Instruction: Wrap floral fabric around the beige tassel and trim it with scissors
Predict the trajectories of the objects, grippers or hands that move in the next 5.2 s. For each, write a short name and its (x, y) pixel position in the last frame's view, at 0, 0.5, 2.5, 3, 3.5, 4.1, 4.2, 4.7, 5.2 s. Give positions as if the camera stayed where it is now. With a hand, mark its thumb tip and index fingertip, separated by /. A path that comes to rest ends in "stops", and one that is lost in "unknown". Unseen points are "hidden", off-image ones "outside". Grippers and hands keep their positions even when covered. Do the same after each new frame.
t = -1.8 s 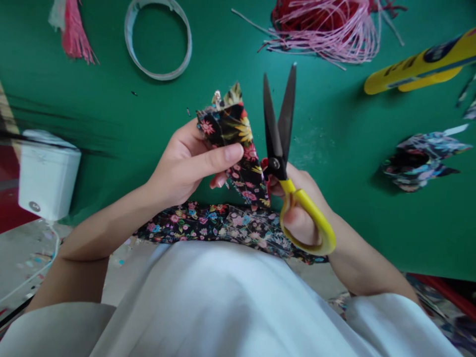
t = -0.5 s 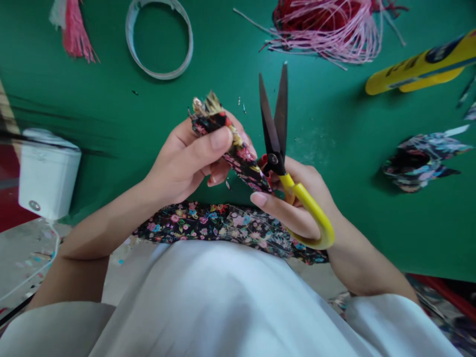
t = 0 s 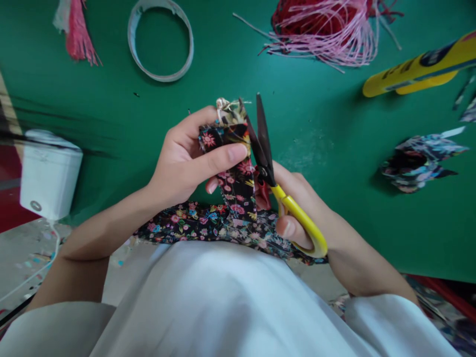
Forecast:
scissors with yellow and red handles: (269, 179) (268, 180) hidden (269, 185) (269, 186) (268, 183) (268, 183) (277, 159) (273, 174)
black floral fabric piece with beige tassel: (234, 162) (235, 163) (231, 143) (230, 142) (231, 142) (230, 140) stops
left hand: (240, 144)/(242, 132) (240, 134)/(241, 143) (246, 127)/(227, 126) (253, 131)/(229, 127) (242, 116)/(229, 126) (250, 124)/(228, 116) (248, 125)/(223, 117) (237, 114)/(224, 117) (256, 153)/(229, 147)

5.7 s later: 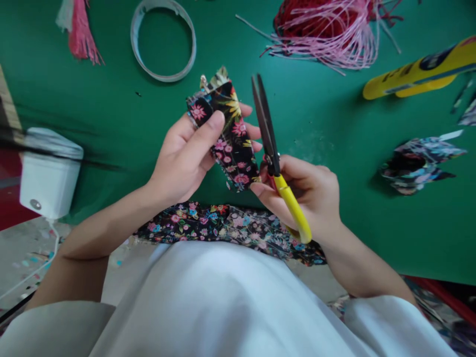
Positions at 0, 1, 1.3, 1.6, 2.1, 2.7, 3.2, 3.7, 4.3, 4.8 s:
scissors with yellow and red handles: (274, 169) (321, 136) (304, 158) (303, 156) (304, 156) (307, 156) (289, 162) (282, 172) (273, 183) (273, 182)
black floral fabric piece with beige tassel: (227, 134) (243, 179) (245, 175) (247, 175) (249, 174) (249, 174) (243, 170) (227, 142) (221, 141) (223, 145)
left hand: (217, 100)/(239, 113) (246, 203)/(257, 192) (255, 201)/(267, 150) (257, 193)/(271, 159) (246, 188)/(256, 182) (247, 196)/(260, 182) (265, 181)/(255, 180) (253, 142)/(243, 155) (247, 146)/(239, 159) (245, 146)/(237, 160)
right hand: (241, 189)/(271, 193) (269, 167)/(276, 175) (258, 188)/(267, 183) (255, 190)/(270, 188) (264, 179)/(275, 185) (266, 177)/(280, 187) (247, 188)/(270, 191) unknown

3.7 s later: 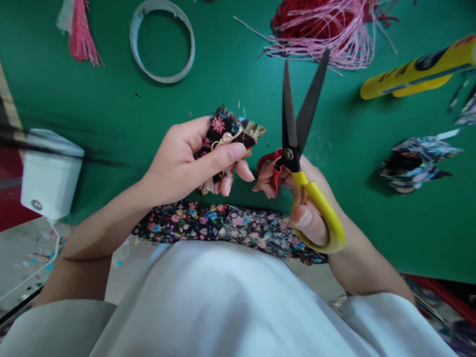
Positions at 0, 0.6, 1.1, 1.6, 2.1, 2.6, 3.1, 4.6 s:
scissors with yellow and red handles: (280, 171) (271, 182) (272, 181) (342, 143) (325, 146) (332, 134) (289, 119) (280, 121)
black floral fabric piece with beige tassel: (225, 142) (219, 141) (221, 145) (243, 184) (241, 188) (246, 171) (229, 169) (238, 186)
left hand: (251, 142)/(242, 155) (245, 146)/(237, 158) (243, 146)/(235, 159) (276, 193)/(252, 191) (266, 183)/(255, 191) (268, 179)/(258, 184) (247, 127)/(255, 179) (245, 142)/(253, 205)

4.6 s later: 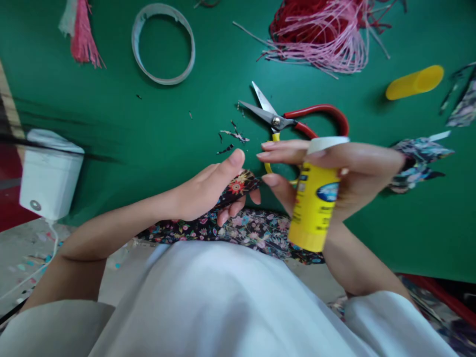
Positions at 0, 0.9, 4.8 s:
black floral fabric piece with beige tassel: (237, 186) (239, 175) (236, 192)
yellow glue stick: (316, 196) (347, 232) (415, 72)
left hand: (244, 143)/(253, 205) (261, 177)/(254, 193) (256, 205)/(246, 195)
right hand: (270, 169)/(295, 152) (323, 267)/(288, 184) unknown

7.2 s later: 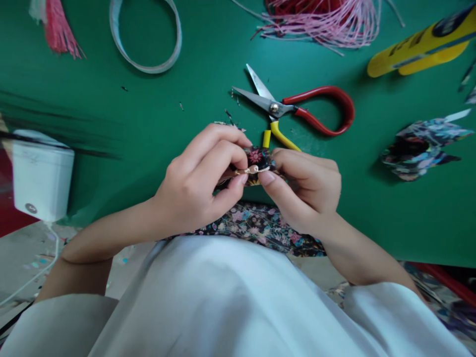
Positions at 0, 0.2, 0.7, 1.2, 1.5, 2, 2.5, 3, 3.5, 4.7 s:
scissors with yellow and red handles: (276, 110) (276, 110) (276, 110) (276, 110) (276, 110) (277, 110) (310, 116) (282, 156) (285, 194) (279, 184)
black floral fabric piece with beige tassel: (251, 166) (253, 162) (261, 155) (242, 175) (243, 165) (217, 133) (210, 135) (210, 143) (218, 161) (215, 157)
left hand: (240, 172)/(244, 172) (238, 169)/(242, 171) (228, 168)/(232, 171) (260, 187)/(243, 180) (259, 180)/(245, 182) (240, 128)/(231, 134) (235, 117)/(228, 131) (240, 145)/(237, 150) (251, 162)/(238, 180) (251, 166)/(240, 183)
right hand: (254, 172)/(273, 190) (258, 166)/(275, 189) (278, 154)/(288, 181) (248, 183)/(273, 194) (251, 177)/(272, 185) (287, 146)/(304, 116) (272, 143)/(319, 137) (248, 194)/(281, 158) (258, 222)/(279, 197) (276, 207)/(277, 204)

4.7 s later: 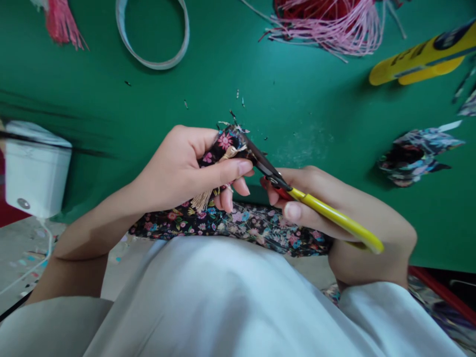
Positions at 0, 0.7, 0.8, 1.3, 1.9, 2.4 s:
left hand: (256, 168)/(245, 184) (254, 166)/(245, 182) (255, 166)/(246, 182) (261, 152)/(243, 174) (244, 145)/(246, 174) (250, 148)/(247, 177)

